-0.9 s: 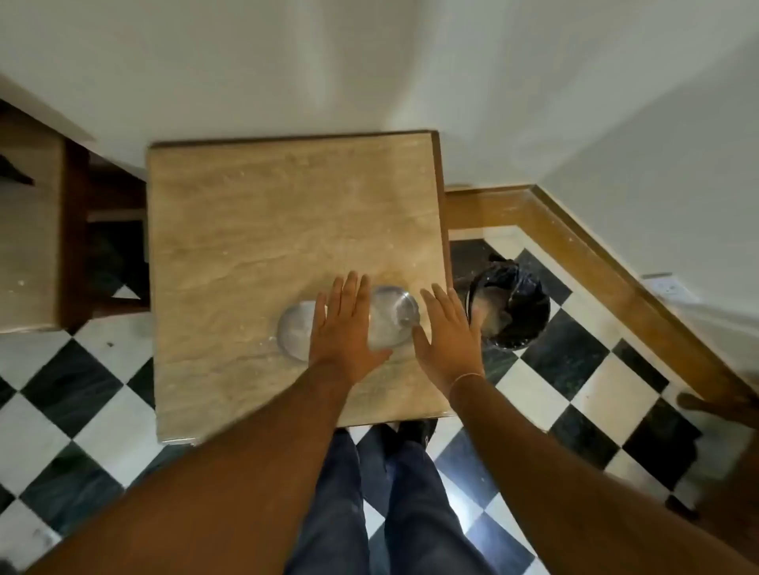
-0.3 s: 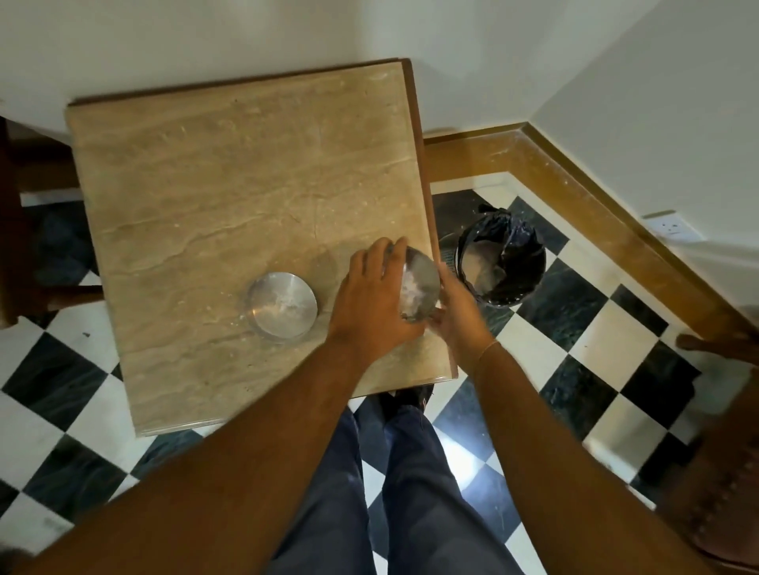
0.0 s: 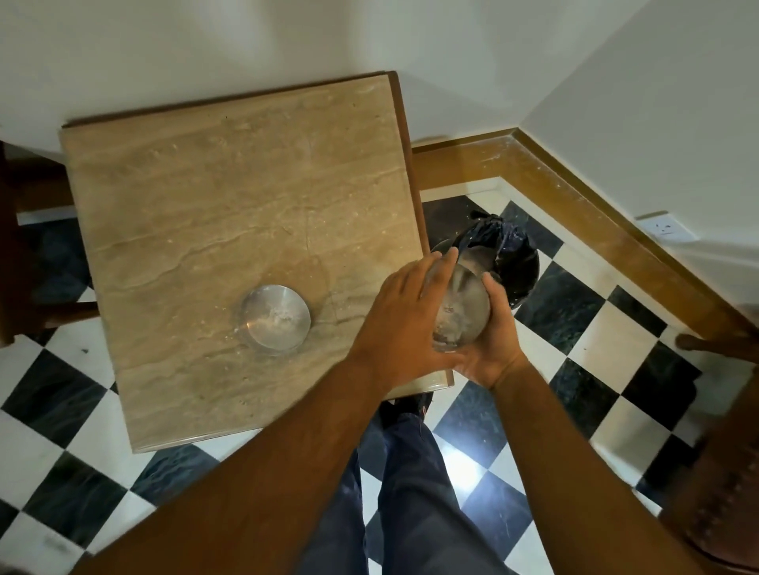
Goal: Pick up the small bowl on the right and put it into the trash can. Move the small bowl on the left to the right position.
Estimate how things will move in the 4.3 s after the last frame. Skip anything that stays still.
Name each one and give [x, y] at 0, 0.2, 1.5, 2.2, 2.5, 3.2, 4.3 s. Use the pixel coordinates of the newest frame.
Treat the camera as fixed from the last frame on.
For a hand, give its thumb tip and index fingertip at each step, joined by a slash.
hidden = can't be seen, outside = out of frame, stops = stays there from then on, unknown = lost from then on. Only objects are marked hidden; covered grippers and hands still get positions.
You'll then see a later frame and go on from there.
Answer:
small steel bowl: [454, 306] [525, 275] [459, 269] [365, 298] [368, 296] hidden [369, 295]
small steel bowl: [274, 319] [274, 319] [274, 319] [274, 319] [276, 322] [357, 303] [530, 223]
left hand: [469, 356]/[449, 249] [446, 346]/[414, 267] [323, 331]/[275, 280] [309, 340]/[253, 277] [307, 348]/[259, 282] [389, 345]/[328, 239] [277, 305]/[235, 269]
right hand: [478, 274]/[429, 280] [525, 258]/[534, 250] [489, 244]/[441, 256] [376, 267]/[379, 272] [382, 267]/[385, 269] [380, 263]/[354, 273] [492, 232]/[547, 197]

